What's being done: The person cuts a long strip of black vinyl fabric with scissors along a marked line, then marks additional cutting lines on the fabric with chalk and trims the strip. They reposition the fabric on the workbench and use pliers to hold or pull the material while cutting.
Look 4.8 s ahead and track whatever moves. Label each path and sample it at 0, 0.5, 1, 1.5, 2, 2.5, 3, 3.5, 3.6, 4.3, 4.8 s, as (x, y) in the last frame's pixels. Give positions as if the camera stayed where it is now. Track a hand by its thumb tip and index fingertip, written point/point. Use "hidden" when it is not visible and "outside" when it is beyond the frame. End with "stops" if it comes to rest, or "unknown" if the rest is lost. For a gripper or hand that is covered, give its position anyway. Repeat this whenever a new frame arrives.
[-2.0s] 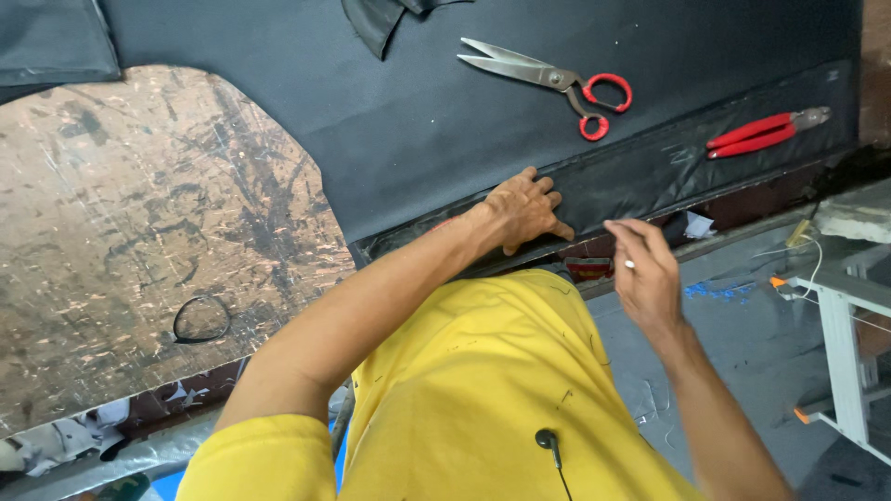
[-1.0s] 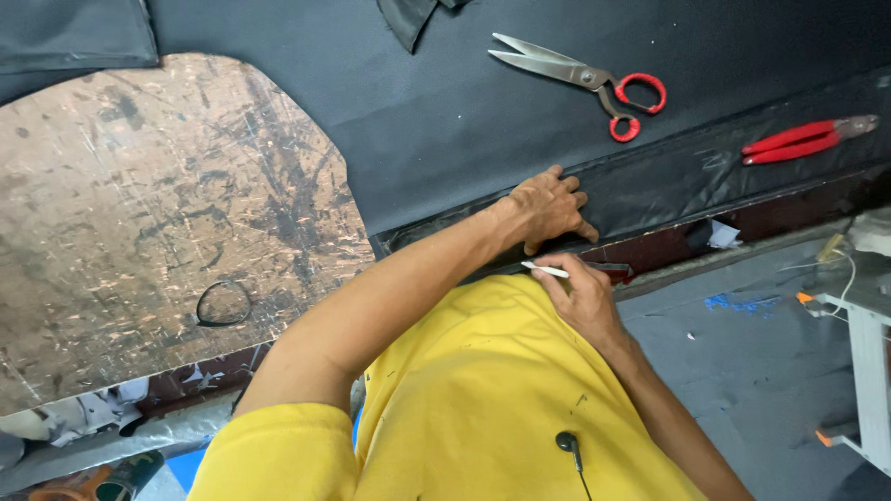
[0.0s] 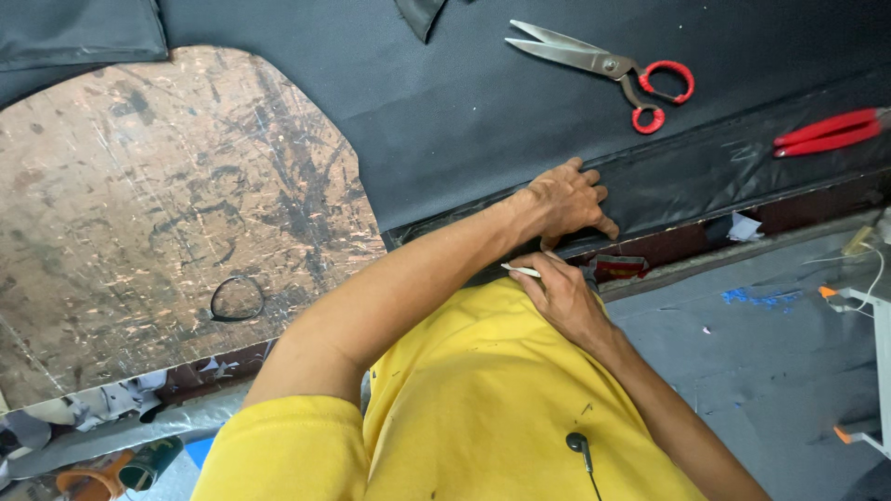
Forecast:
white marking pencil: (522, 270) (544, 267) (564, 262) (598, 257) (624, 258) (698, 257) (706, 248) (739, 230) stops
left hand: (542, 253)/(615, 237) (543, 251)/(613, 238) (541, 251)/(611, 237) (541, 251)/(609, 237) (541, 251)/(611, 237) (598, 236)/(600, 239) (613, 228)/(660, 213) (659, 241)/(670, 209) (663, 232)/(668, 210) (664, 219)/(664, 210) (663, 212)/(703, 194)
right hand: (514, 277)/(515, 263) (538, 270)/(541, 262) (559, 266)/(564, 258) (590, 258)/(597, 252) (613, 256)/(620, 251) (690, 252)/(694, 250) (702, 240)/(706, 244) (727, 210)/(713, 205) (718, 208)/(712, 209) (709, 202)/(710, 199) (701, 202)/(730, 205)

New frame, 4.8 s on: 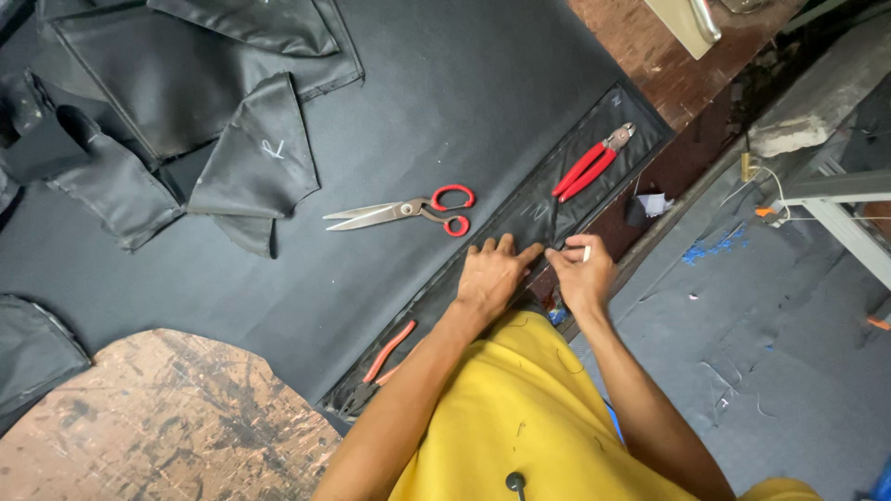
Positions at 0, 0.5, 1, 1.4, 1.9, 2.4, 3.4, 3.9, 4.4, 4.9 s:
white marking pencil: (586, 255) (592, 259) (617, 243) (607, 223) (617, 226) (624, 223) (633, 219) (550, 227) (449, 348) (439, 370)
left hand: (520, 273)/(539, 246) (526, 263)/(548, 242) (531, 258)/(557, 228) (532, 261)/(557, 229) (532, 260)/(558, 228) (532, 247)/(562, 224) (420, 323)/(410, 313) (410, 418)/(400, 412) (394, 424)/(397, 402) (395, 417)/(400, 393)
right hand: (547, 248)/(569, 239) (546, 245)/(570, 240) (581, 219)/(590, 219) (574, 208)/(582, 214) (573, 209)/(595, 207) (573, 205)/(603, 208) (601, 220)/(602, 224) (521, 181)/(527, 225) (442, 350)/(440, 354) (431, 380)/(431, 371)

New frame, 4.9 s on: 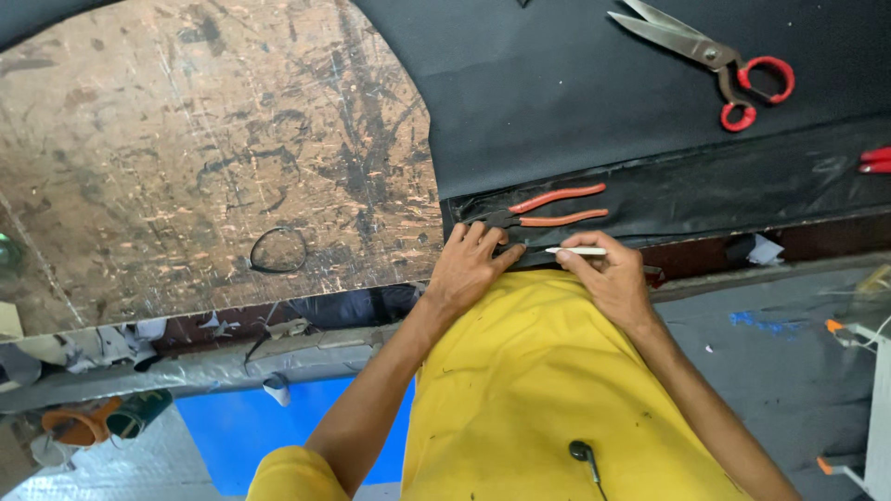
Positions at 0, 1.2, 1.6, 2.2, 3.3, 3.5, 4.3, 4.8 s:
white marking pencil: (576, 250) (549, 251) (552, 249) (551, 254) (570, 248) (577, 253) (711, 261) outside
left hand: (501, 264)/(520, 246) (513, 253)/(516, 240) (514, 254)/(516, 240) (511, 258)/(518, 238) (460, 235)/(450, 226) (464, 213)/(449, 208) (445, 205)/(427, 201) (568, 198)/(562, 192)
right hand: (563, 255)/(564, 247) (540, 254)/(547, 248) (542, 251)/(549, 246) (542, 252)/(548, 248) (560, 253)/(559, 243) (566, 256)/(566, 248) (696, 261)/(693, 251) outside

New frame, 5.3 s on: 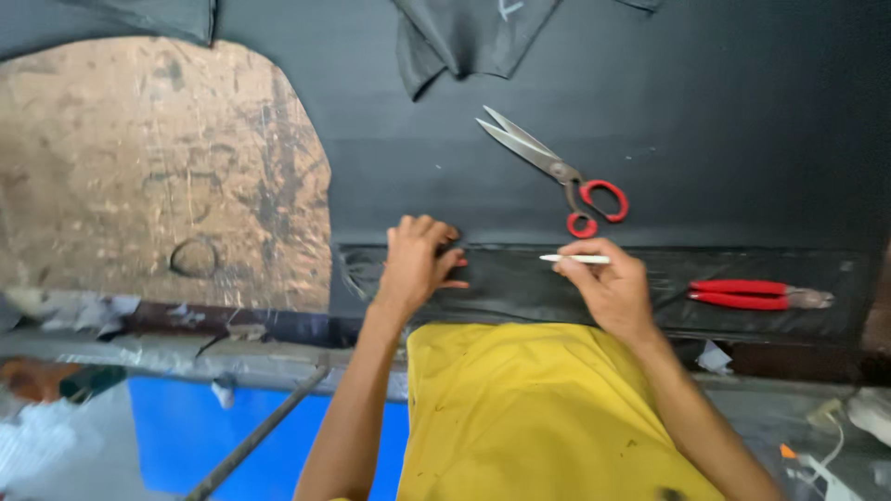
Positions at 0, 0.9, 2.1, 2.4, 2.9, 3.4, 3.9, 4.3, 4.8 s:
white marking pencil: (575, 259) (494, 237) (493, 244) (497, 239) (764, 352) (858, 307) (870, 284) (862, 281) (858, 283)
left hand: (457, 256)/(454, 239) (466, 260)/(470, 247) (461, 254)/(467, 248) (459, 255)/(462, 250) (514, 253)/(516, 234) (823, 265)/(860, 245) (805, 270)/(834, 260) (796, 284)/(831, 271) (799, 282)/(830, 269)
right hand: (567, 261)/(565, 251) (484, 240)/(487, 234) (483, 245)/(487, 244) (488, 241)/(491, 238) (755, 347)/(763, 343) (851, 300)/(859, 297) (864, 276)/(871, 274) (851, 274)/(867, 271) (845, 272)/(866, 270)

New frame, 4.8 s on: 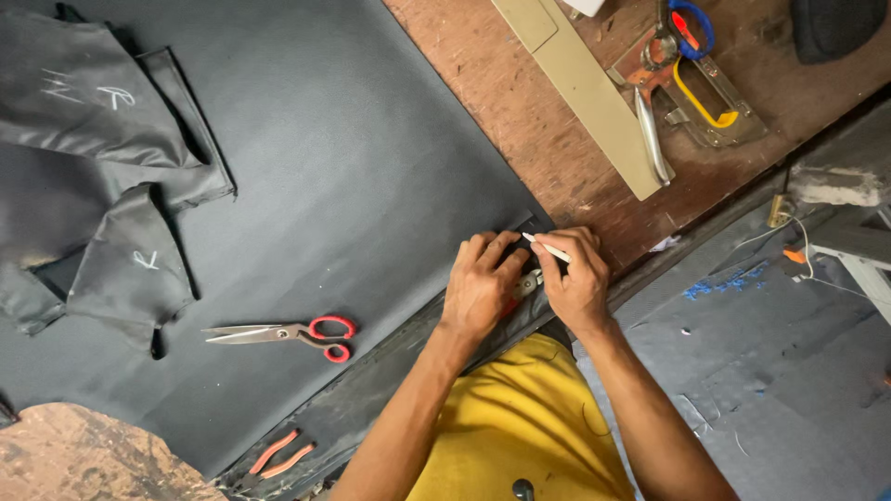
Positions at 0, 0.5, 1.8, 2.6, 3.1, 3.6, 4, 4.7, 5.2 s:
white marking pencil: (547, 248) (562, 245) (628, 238) (612, 325) (589, 313) (595, 281) (612, 271) (644, 282) hidden
red-handled cutting pliers: (518, 294) (518, 294) (518, 294) (403, 285) (249, 358) (220, 356) (218, 375) stops
orange-handled pliers: (274, 461) (274, 461) (274, 461) (274, 461) (274, 461) (274, 461) (279, 458) (179, 394) (190, 350)
long black vinyl strip: (391, 377) (391, 377) (391, 377) (391, 377) (391, 377) (391, 377) (391, 377) (391, 377) (409, 359)
left hand: (515, 272)/(525, 249) (517, 273)/(524, 251) (499, 252)/(505, 229) (417, 312)/(389, 268) (275, 369)/(241, 354) (258, 366)/(220, 360) (294, 463)/(281, 430) (205, 390)/(167, 365) (205, 354)/(179, 323)
right hand: (536, 244)/(542, 235) (551, 240)/(557, 235) (621, 234)/(623, 226) (605, 322)/(609, 311) (579, 310)/(582, 297) (561, 285)/(581, 267) (575, 273)/(601, 255) (608, 269)/(635, 257) (584, 266)/(595, 240)

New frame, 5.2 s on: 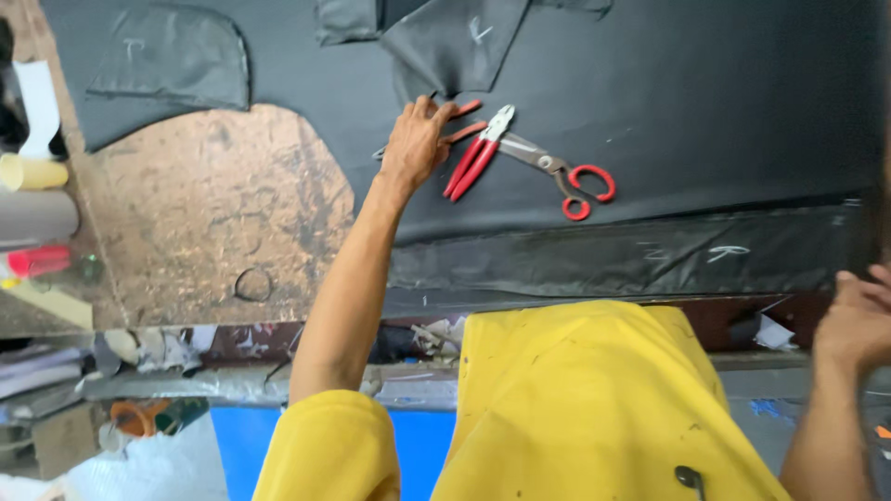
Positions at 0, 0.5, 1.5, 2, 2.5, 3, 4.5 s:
white marking pencil: hidden hidden outside (800, 257) (799, 255) (788, 272) (691, 268)
long black vinyl strip: (607, 259) (609, 263) (561, 94) (554, 98) stops
left hand: (444, 145)/(459, 101) (431, 257)/(427, 241) (418, 135)/(415, 97) (692, 256)/(742, 238) (696, 256)/(738, 246) (703, 257)/(742, 247) (619, 277)/(684, 227)
right hand: (847, 269)/(890, 248) (831, 259)/(826, 263) outside (795, 246)/(807, 249) (788, 249)/(798, 257) (786, 265)/(795, 271) (680, 262)/(688, 265)

